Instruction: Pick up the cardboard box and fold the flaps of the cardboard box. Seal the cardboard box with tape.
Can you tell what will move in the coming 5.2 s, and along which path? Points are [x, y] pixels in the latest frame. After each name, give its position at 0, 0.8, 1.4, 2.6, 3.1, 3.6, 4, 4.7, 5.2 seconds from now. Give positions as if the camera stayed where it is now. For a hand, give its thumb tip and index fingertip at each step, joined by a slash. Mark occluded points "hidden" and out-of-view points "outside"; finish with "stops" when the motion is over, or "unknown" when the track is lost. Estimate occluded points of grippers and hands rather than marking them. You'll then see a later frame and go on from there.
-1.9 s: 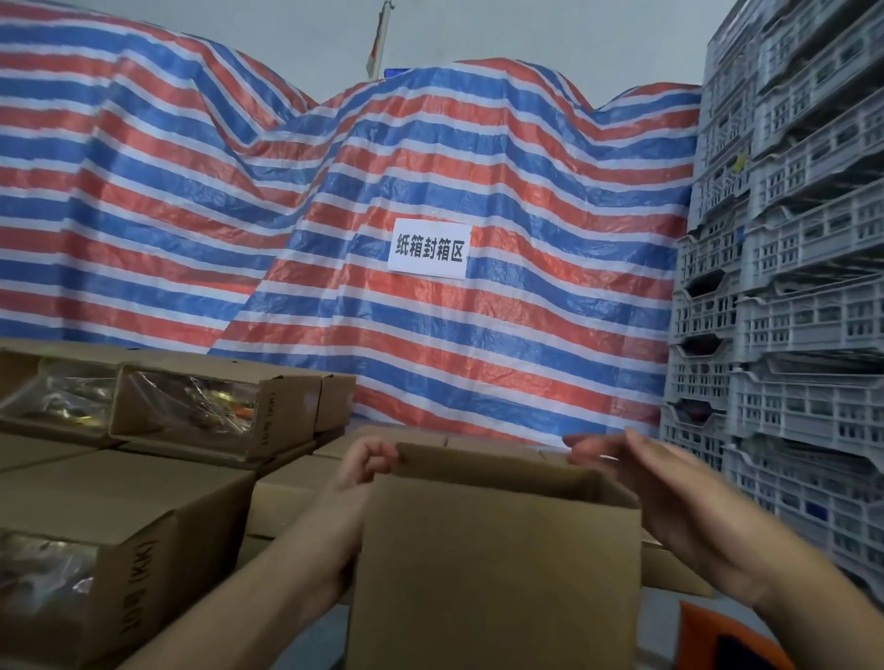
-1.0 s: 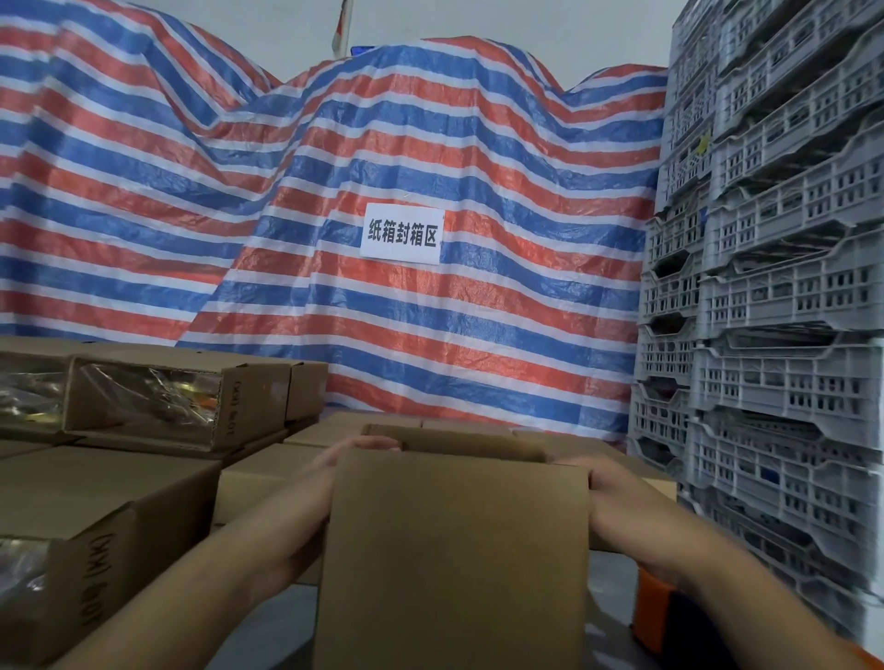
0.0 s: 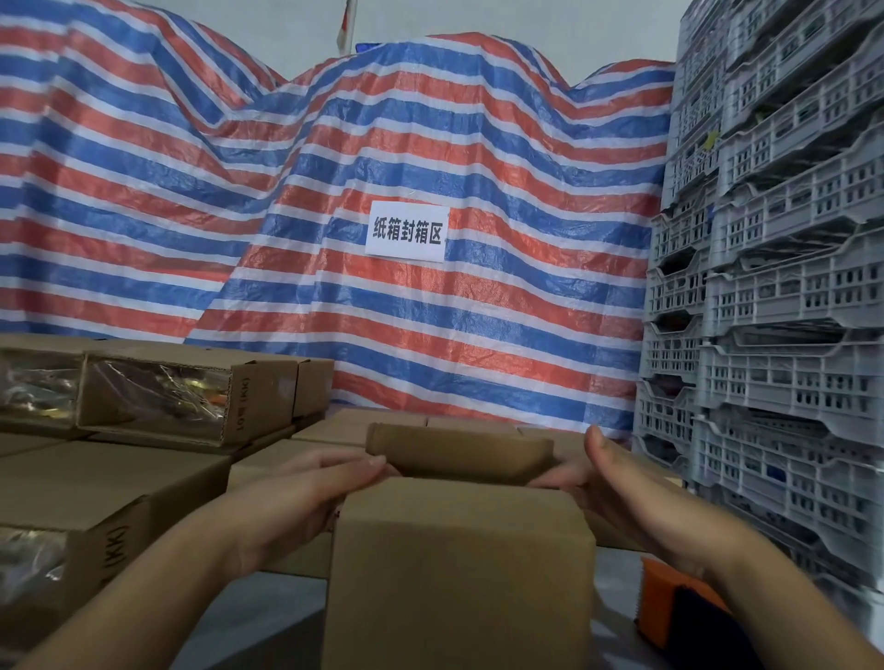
brown cardboard box: [463, 566] [460, 576] [460, 576] [462, 605] [469, 655] outside stops
orange and blue tape dispenser: [693, 619] [693, 619] [693, 619] outside [756, 669] [588, 431] [557, 446] [551, 452] [563, 472]
left hand: [385, 465]/[412, 483] [383, 472]/[377, 411] [380, 466]/[387, 457] [530, 572]/[504, 482] [543, 560]/[511, 493] [438, 429]/[458, 468] [393, 361]/[429, 399] [384, 416]/[401, 425] [313, 461]/[321, 481]
right hand: [586, 424]/[516, 487] [540, 492]/[520, 485] [541, 495]/[522, 473] [670, 554]/[731, 587] [692, 599]/[769, 654] [556, 331]/[547, 381] [509, 342]/[511, 376] [484, 360]/[492, 402] [468, 381]/[482, 413]

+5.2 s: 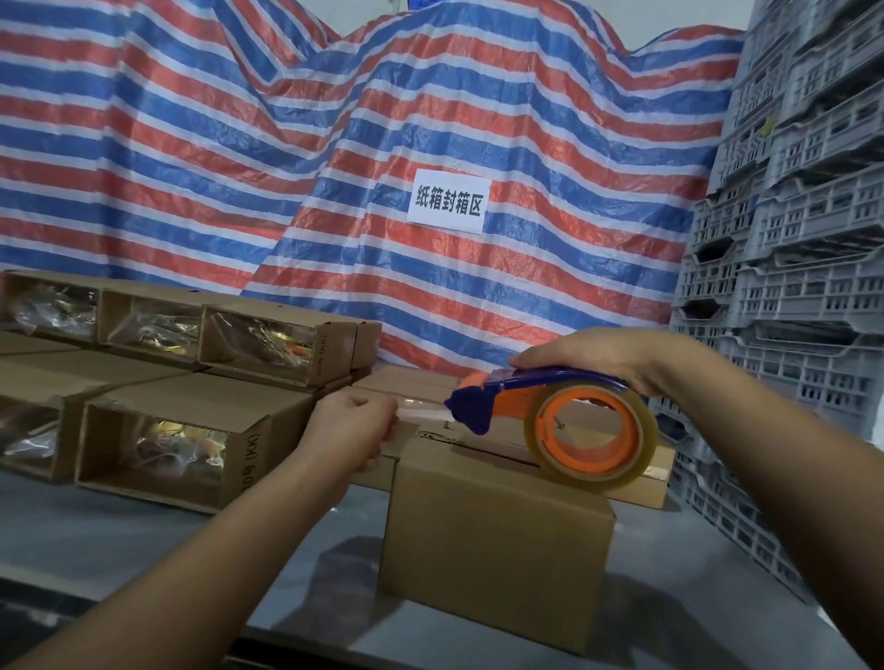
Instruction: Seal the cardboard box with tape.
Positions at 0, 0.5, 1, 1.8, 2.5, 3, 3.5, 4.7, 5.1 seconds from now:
brown cardboard box: [497, 541] [497, 541] [498, 541] [497, 536] [503, 541] [509, 544] [513, 543] stops
orange and blue tape dispenser: [569, 421] [557, 424] [557, 424] [554, 425] [666, 444] [658, 458] [723, 495] [728, 541] [698, 577]
left hand: [390, 403]/[396, 417] [394, 429]/[394, 444] [410, 446]/[409, 471] [433, 418]/[423, 457] [436, 434]/[427, 464] [525, 475]/[513, 433] [534, 494]/[515, 449] [634, 526]/[615, 459] [633, 528]/[617, 464]
right hand: [508, 356]/[515, 380] [488, 364]/[498, 385] [500, 391]/[486, 385] [495, 399]/[477, 393] [575, 394]/[593, 426] [579, 405]/[592, 431] [644, 424]/[681, 466] [675, 490]/[718, 480] [673, 541]/[729, 582]

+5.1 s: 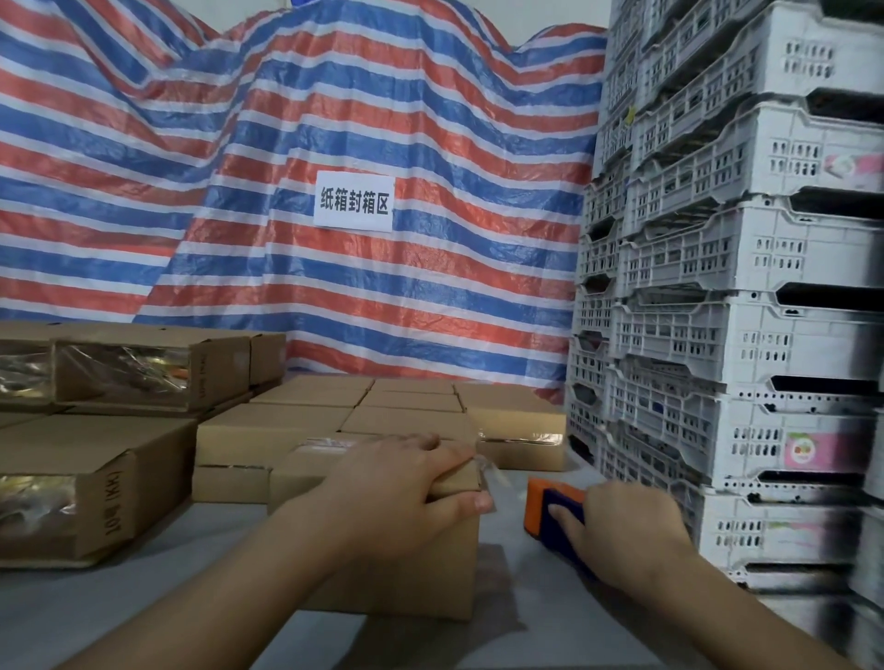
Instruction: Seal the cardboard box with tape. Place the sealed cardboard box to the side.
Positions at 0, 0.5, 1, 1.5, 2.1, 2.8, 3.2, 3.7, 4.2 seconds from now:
brown cardboard box: [378, 528] [377, 527] [378, 525] [372, 525] [529, 340] [535, 449] [531, 448] [530, 446] [532, 456]
left hand: [487, 494]/[483, 438] [489, 493]/[483, 438] [481, 530]/[467, 430] [321, 457]/[305, 407] [479, 282]/[455, 285] [504, 420]/[496, 428] [505, 417]/[492, 437] [510, 412]/[495, 433] [404, 362]/[398, 386]
right hand: [547, 498]/[596, 524] [477, 327]/[449, 342] [472, 426]/[443, 442] [405, 511]/[477, 434] [581, 312]/[578, 310] [569, 427]/[566, 438] [565, 425]/[560, 436] [573, 422]/[568, 443] [535, 363]/[541, 387]

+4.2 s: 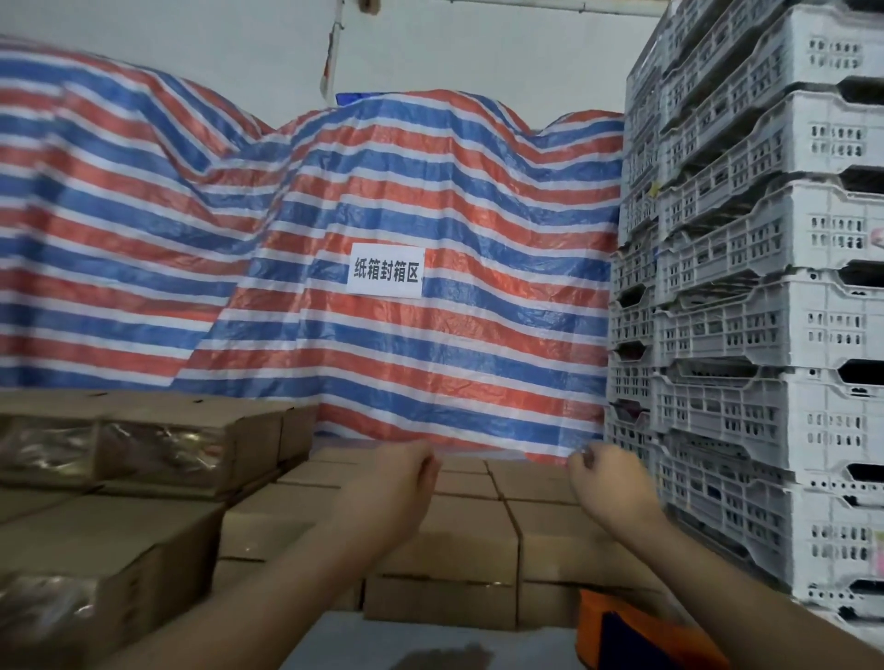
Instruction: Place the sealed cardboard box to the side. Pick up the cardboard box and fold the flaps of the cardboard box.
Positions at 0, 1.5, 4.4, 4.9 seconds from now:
brown cardboard box: [186, 445] [231, 458] hidden [430, 590]
left hand: [442, 453]/[436, 480] [137, 427]/[149, 375] unknown
right hand: [580, 452]/[589, 482] [185, 432]/[208, 389] unknown

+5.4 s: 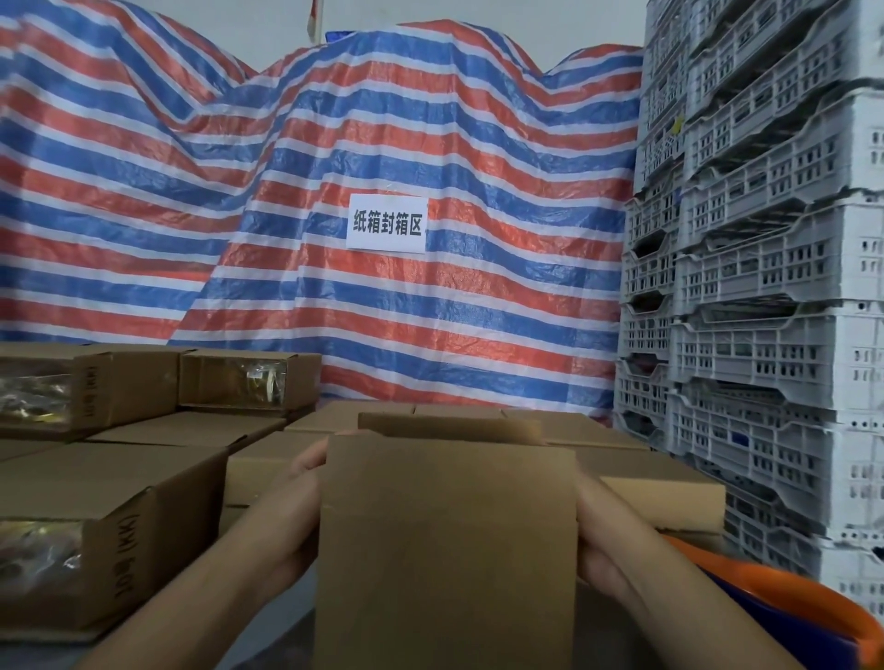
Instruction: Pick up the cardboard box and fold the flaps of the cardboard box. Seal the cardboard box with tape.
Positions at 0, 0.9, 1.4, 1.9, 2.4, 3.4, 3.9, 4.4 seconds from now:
orange and blue tape dispenser: [780, 615] [780, 615] [780, 615] [780, 615] [780, 615] [780, 615] [780, 615] [750, 616]
brown cardboard box: [449, 546] [463, 565] [466, 567] [465, 570] [463, 570] [467, 578] [475, 600] [473, 606]
left hand: [372, 466]/[379, 442] [382, 461]/[405, 465] [379, 466]/[400, 475] [373, 469]/[366, 400] [371, 470]/[391, 456] [514, 540]/[510, 465] [510, 549]/[496, 471] [523, 557]/[487, 457]
right hand: [509, 466]/[496, 466] [519, 462]/[507, 453] [514, 459]/[492, 453] [512, 464]/[506, 412] [515, 455]/[494, 458] [459, 458]/[467, 512] [498, 443]/[529, 502] [677, 593]/[718, 557]

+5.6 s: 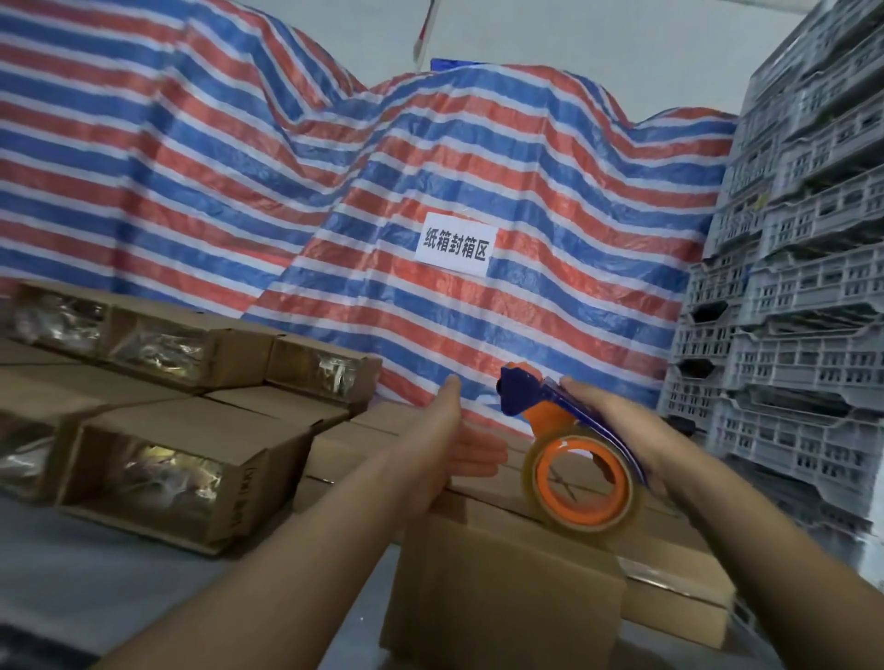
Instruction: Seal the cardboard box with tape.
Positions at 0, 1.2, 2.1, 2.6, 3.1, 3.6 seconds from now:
orange and blue tape dispenser: [569, 456] [559, 457] [564, 475] [553, 479] stops
brown cardboard box: [504, 587] [504, 587] [504, 587] [504, 587] [519, 603] [520, 600]
left hand: [458, 376]/[503, 445] [456, 435]/[461, 428] [411, 466]/[409, 467] [425, 476]/[419, 495] [438, 493]/[430, 527] [455, 456]/[468, 474]
right hand: [558, 379]/[549, 420] [528, 381]/[531, 416] [508, 399]/[519, 434] [500, 421]/[508, 440] [501, 440]/[494, 438] [509, 451]/[491, 434]

